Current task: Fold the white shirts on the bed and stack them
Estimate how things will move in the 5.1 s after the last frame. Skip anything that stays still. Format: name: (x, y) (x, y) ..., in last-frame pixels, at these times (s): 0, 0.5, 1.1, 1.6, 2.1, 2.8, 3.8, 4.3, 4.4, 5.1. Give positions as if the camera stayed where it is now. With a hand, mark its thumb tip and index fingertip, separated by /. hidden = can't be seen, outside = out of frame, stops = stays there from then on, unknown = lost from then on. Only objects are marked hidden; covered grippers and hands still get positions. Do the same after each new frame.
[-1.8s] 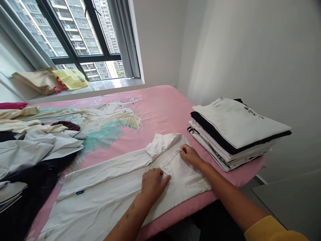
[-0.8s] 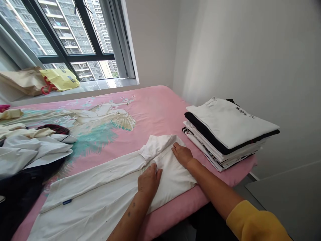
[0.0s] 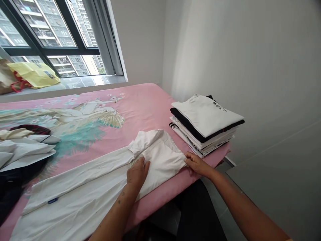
white T-shirt with small blue tag: (106, 183) (104, 184) (124, 185) (119, 186) (112, 191) (111, 192) (112, 194) (112, 190) (113, 190) (110, 196)
left hand: (147, 162)/(144, 161) (148, 162)/(145, 162) (67, 230)/(77, 218) outside outside outside outside unknown
right hand: (184, 160)/(184, 162) (182, 162)/(180, 159) (154, 169)/(152, 161) (154, 169)/(152, 161) (144, 172)/(140, 169) (145, 172)/(145, 166) (176, 178)/(174, 171) (187, 171)/(177, 165) (187, 169)/(177, 165) (163, 194)/(153, 188)

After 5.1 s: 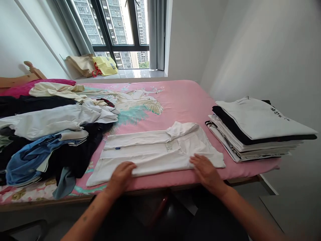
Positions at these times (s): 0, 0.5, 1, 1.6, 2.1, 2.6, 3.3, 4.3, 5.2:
left hand: (130, 171)/(136, 167) (134, 181)/(134, 173) (143, 175)/(146, 169) (101, 170)/(99, 161) (119, 165)/(120, 159) (147, 177)/(148, 164) (147, 176)/(149, 163) (119, 176)/(127, 174) (176, 126)/(172, 125)
right hand: (197, 169)/(188, 161) (193, 173)/(188, 164) (175, 173)/(170, 166) (187, 177)/(185, 165) (185, 170)/(183, 163) (221, 167)/(219, 160) (224, 160)/(214, 155) (203, 164)/(204, 153) unknown

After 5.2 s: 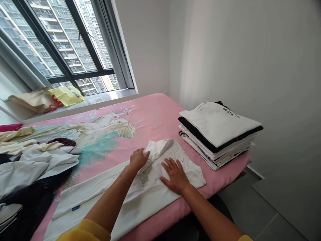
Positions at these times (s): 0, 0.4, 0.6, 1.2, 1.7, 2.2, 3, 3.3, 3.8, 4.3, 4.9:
white T-shirt with small blue tag: (129, 190) (132, 186) (129, 187) (128, 194) (126, 198) (137, 200) (137, 199) (133, 202) (127, 203) (127, 203) (121, 207)
left hand: (149, 152)/(145, 150) (154, 148)/(149, 151) (151, 144)/(148, 146) (167, 186)/(168, 170) (159, 177)/(161, 172) (157, 204)/(150, 185) outside/(67, 237) (109, 240)/(114, 216) outside/(95, 228) outside/(55, 238) (92, 237)/(94, 220)

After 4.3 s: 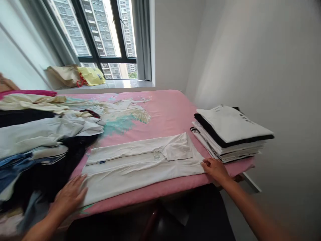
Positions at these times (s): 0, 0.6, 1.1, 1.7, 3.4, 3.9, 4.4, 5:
white T-shirt with small blue tag: (143, 165) (139, 166) (140, 164) (143, 162) (145, 161) (145, 159) (143, 164) (156, 165)
left hand: (86, 187)/(90, 174) (117, 179)/(118, 169) (173, 163)/(174, 153) (166, 155)/(171, 156) (176, 151)/(169, 139) (177, 153)/(170, 139) (177, 154)/(169, 140) (116, 155)/(112, 149)
right hand: (204, 163)/(204, 163) (196, 157)/(196, 153) (187, 147)/(190, 149) (190, 150)/(191, 149) (185, 132)/(185, 135) (186, 129)/(184, 127) (178, 136)/(182, 131) (173, 149)/(176, 142)

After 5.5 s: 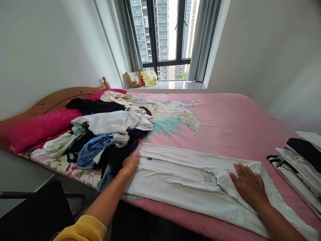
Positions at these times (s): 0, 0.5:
left hand: (139, 152)/(136, 156) (137, 159)/(135, 164)
right hand: (232, 174)/(235, 165) (219, 173)/(217, 163)

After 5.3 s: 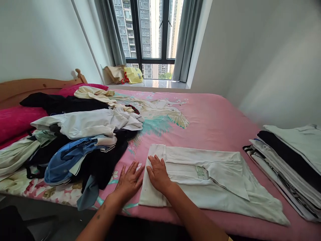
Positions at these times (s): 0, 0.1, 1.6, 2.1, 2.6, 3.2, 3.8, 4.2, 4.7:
white T-shirt with small blue tag: (206, 182) (206, 182) (236, 174) (228, 173) (237, 177) (247, 175) (243, 178) (240, 175) (237, 174)
left hand: (142, 177)/(144, 165) (143, 179)/(146, 168) (261, 181)/(251, 168) (253, 164)/(243, 151) (253, 164)/(243, 150) (254, 199)/(268, 194) (256, 211)/(266, 196) (235, 205)/(244, 189) (231, 209)/(236, 193)

